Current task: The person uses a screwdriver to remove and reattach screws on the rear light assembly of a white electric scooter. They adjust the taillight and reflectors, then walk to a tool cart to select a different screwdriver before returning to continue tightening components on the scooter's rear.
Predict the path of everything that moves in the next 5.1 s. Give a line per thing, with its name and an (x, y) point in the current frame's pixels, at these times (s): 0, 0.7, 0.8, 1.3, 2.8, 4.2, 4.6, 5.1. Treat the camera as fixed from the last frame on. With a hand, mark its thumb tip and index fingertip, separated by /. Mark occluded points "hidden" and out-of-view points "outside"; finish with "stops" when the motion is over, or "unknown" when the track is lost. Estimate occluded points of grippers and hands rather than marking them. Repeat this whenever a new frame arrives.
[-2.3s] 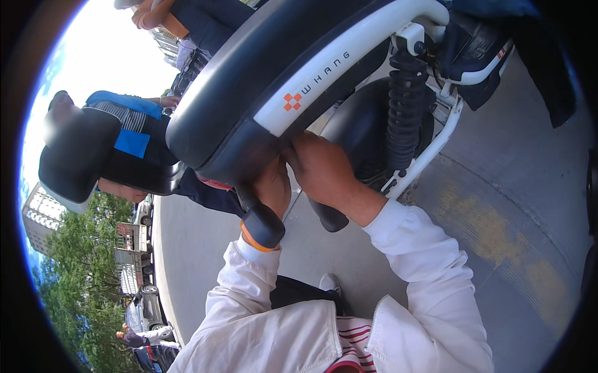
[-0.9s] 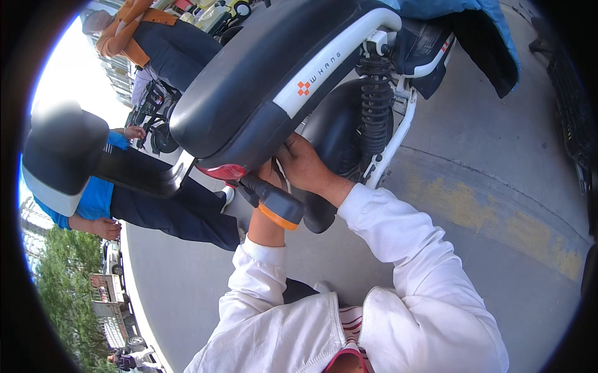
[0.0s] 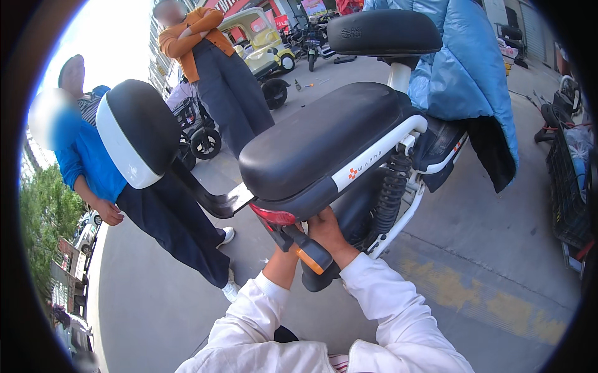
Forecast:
black padded scooter seat cushion: (322, 135) (322, 135) (322, 135) (322, 135) (323, 136) (321, 134) (335, 133) (315, 126)
left hand: (299, 204)/(300, 189) (308, 201)/(309, 190) (308, 201)/(309, 190) (295, 212)/(297, 204) (276, 194)/(266, 144) (262, 189)/(253, 147) (273, 195)/(254, 149) (398, 94)/(387, 83)
right hand: (305, 205)/(298, 202) (304, 207)/(302, 203) (304, 205)/(299, 202) (301, 211)/(297, 201) (296, 200)/(289, 200) (290, 202)/(284, 194) (289, 202)/(283, 196) (277, 207)/(272, 201)

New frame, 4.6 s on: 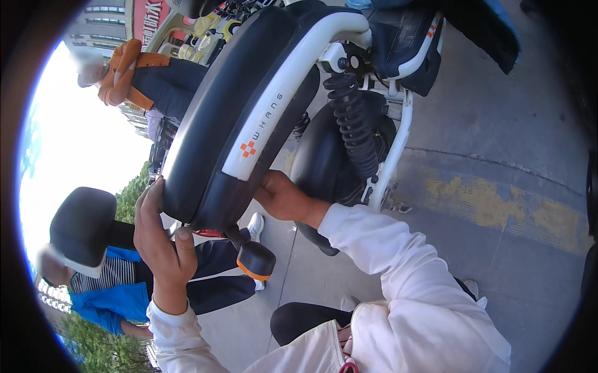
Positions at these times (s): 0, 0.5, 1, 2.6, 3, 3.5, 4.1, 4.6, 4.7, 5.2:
black padded scooter seat cushion: (222, 107) (211, 114) (223, 97) (232, 116) (229, 109) (230, 110) (234, 108) (236, 106) (236, 106) (201, 143)
left hand: (182, 224)/(159, 182) (269, 11)/(261, 7) (278, 18)/(276, 22) (117, 177)/(151, 152) (119, 174)/(157, 146) (209, 224)/(170, 159) (204, 208)/(159, 185) (201, 202)/(160, 181) (201, 202)/(160, 185) (179, 204)/(154, 186)
right hand: (246, 190)/(240, 186) (238, 200)/(234, 195) (242, 195)/(236, 188) (254, 192)/(247, 189) (259, 191)/(249, 186) (256, 188)/(247, 183) (258, 187)/(249, 185) (260, 195)/(253, 183) (262, 198)/(255, 185) (263, 210)/(256, 201)

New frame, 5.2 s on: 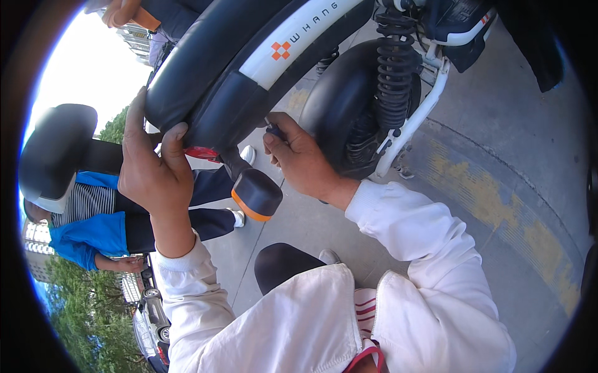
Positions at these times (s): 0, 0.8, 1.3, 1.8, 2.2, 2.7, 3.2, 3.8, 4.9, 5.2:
blue-handled screwdriver: (275, 131) (258, 73) (216, 73) (195, 89) (231, 66) (225, 73) (241, 75) (265, 78) (265, 91) (251, 97)
black padded scooter seat cushion: (210, 51) (216, 32) (199, 54) (185, 82) (211, 50) (226, 21) (211, 34) (210, 34) (245, 17) (251, 21)
left hand: (170, 116)/(142, 92) (183, 112)/(162, 112) (187, 105)/(164, 116) (181, 105)/(161, 115) (185, 100)/(165, 111) (178, 109)/(164, 121) (187, 104)/(168, 118) (197, 137)/(168, 130) (182, 125)/(162, 151) (168, 139)/(155, 159)
right hand: (266, 138)/(260, 126) (364, 92)/(286, 69) (268, 28)/(216, 50) (261, 67)/(215, 73) (310, 94)/(267, 70) (303, 101)/(266, 76) (263, 72)/(247, 62) (263, 86)/(271, 81) (278, 107)/(271, 98) (265, 136)/(278, 116)

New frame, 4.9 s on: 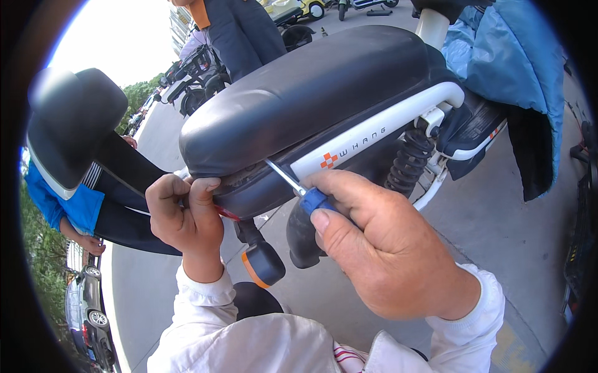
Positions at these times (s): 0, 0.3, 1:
blue-handled screwdriver: (306, 195) (295, 197) (296, 200)
left hand: (211, 174)/(182, 187) (192, 179)/(172, 189) (187, 183)/(165, 185)
right hand: (317, 221)/(305, 197) (301, 241)/(309, 218) (306, 249)/(313, 218)

